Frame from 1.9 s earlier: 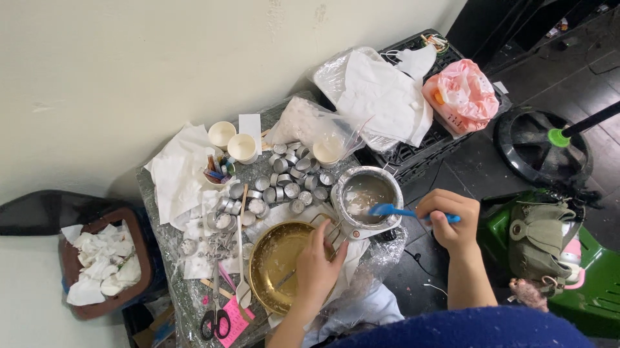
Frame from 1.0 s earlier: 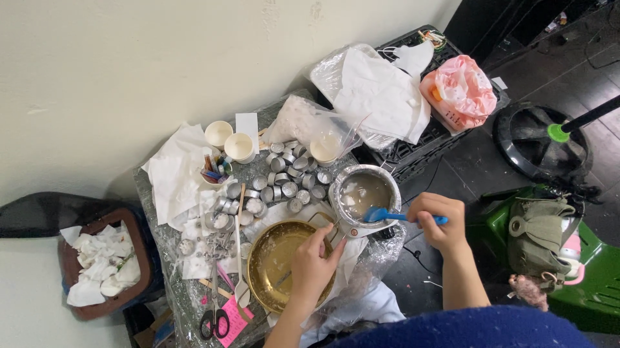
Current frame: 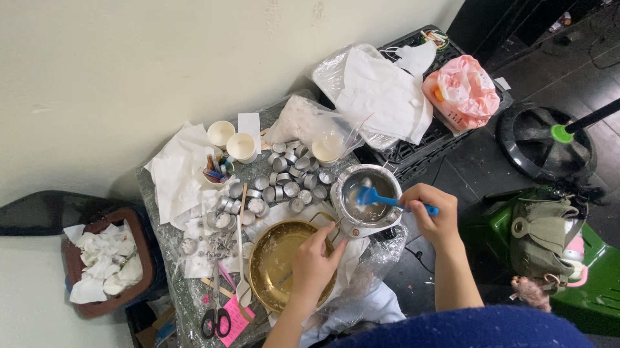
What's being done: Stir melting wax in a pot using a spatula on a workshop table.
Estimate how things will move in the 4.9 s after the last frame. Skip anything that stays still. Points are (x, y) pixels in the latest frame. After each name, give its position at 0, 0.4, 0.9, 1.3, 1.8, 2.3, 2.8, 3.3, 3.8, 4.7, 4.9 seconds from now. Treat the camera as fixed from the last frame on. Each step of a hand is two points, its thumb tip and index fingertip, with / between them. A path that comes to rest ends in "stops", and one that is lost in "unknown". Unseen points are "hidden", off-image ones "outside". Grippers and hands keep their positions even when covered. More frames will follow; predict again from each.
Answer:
blue silicone spatula: (393, 202) (387, 207) (389, 199) (394, 201) (403, 191) (411, 185) (407, 175) (393, 166) (370, 166) (398, 189) (394, 202)
right hand: (409, 197)/(408, 204) (391, 212)/(397, 211) (398, 192)/(400, 198) (409, 196)/(405, 198) (401, 192)/(417, 181) (411, 185)/(418, 177) (408, 175)/(417, 167) (397, 164)/(400, 155) (373, 167)/(368, 160) (400, 187)/(401, 182) (402, 208)/(400, 203)

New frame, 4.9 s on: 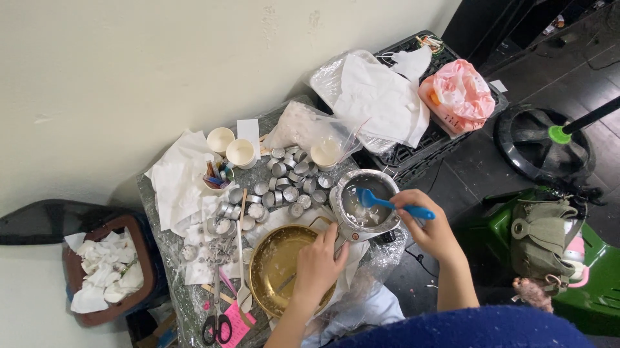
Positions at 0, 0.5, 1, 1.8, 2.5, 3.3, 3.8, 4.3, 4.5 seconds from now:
blue silicone spatula: (391, 205) (415, 212) (409, 220) (400, 214) (390, 208) (413, 213) (400, 203) (400, 198) (398, 195)
right hand: (399, 211)/(398, 206) (427, 210)/(423, 206) (415, 212)/(414, 214) (403, 210)/(403, 214) (392, 205)/(396, 207) (428, 198)/(419, 208) (406, 181)/(402, 196) (403, 176)/(400, 188) (401, 174)/(400, 185)

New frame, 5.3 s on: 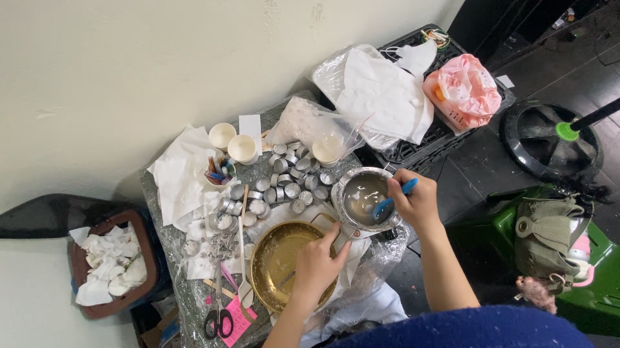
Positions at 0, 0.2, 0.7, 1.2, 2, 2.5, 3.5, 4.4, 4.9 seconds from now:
blue silicone spatula: (392, 200) (400, 197) (384, 203) (391, 193) (403, 191) (402, 199) (403, 197) (393, 195) (387, 214)
right hand: (390, 178)/(393, 188) (400, 176)/(401, 187) (377, 188)/(385, 192) (400, 173)/(396, 186) (408, 169)/(405, 182) (410, 173)/(404, 188) (403, 176)/(408, 186) (394, 181)/(398, 187) (386, 197)/(391, 203)

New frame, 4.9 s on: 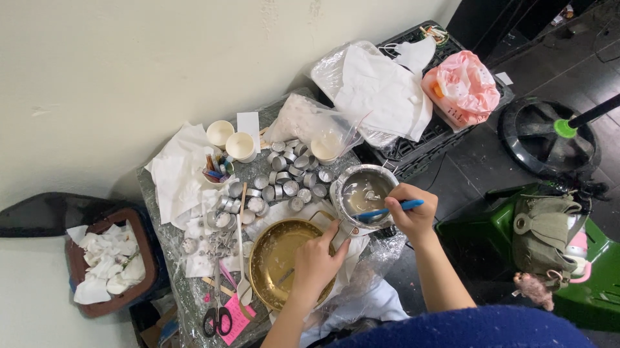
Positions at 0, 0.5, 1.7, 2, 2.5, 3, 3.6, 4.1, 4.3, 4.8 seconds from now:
blue silicone spatula: (387, 211) (395, 191) (395, 199) (390, 193) (411, 193) (410, 198) (414, 198) (400, 201) (401, 198) (382, 201)
right hand: (385, 194)/(390, 200) (400, 178)/(401, 182) (400, 181)/(399, 189) (394, 182)/(397, 182) (419, 178)/(425, 179) (411, 184)/(421, 183) (421, 180)/(426, 181) (415, 185)/(416, 187) (415, 184)/(417, 184) (391, 192)/(392, 184)

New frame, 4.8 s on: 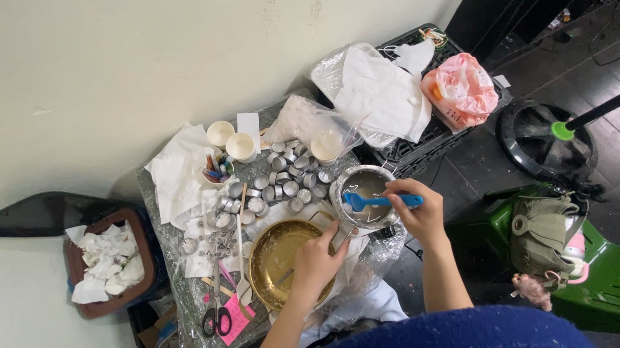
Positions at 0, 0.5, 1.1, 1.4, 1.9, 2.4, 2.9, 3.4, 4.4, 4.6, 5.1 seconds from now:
blue silicone spatula: (382, 201) (377, 214) (373, 215) (371, 212) (374, 198) (390, 208) (398, 202) (401, 196) (397, 205) (386, 198) (393, 198)
right hand: (391, 193)/(391, 184) (377, 216)/(377, 205) (371, 220)/(368, 212) (366, 216)/(364, 209) (369, 194)/(370, 189) (391, 195)/(391, 200) (403, 189)/(402, 192) (406, 181)/(406, 186) (407, 187)/(404, 197) (395, 188)/(395, 192) (398, 188)/(401, 194)

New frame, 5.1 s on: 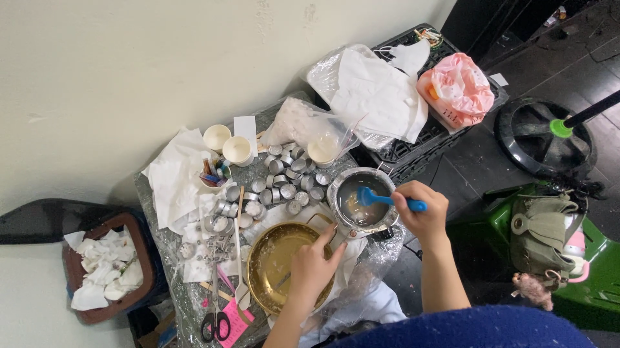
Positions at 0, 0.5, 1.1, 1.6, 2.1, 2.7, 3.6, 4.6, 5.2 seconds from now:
blue silicone spatula: (389, 200) (404, 200) (386, 212) (382, 196) (409, 197) (398, 195) (410, 197) (411, 204) (409, 216)
right hand: (395, 190)/(398, 196) (406, 193)/(403, 184) (389, 212)/(388, 202) (392, 199)/(393, 189) (420, 189)/(421, 185) (413, 190)/(412, 185) (442, 187)/(435, 175) (428, 198)/(426, 185) (423, 213)/(420, 210)

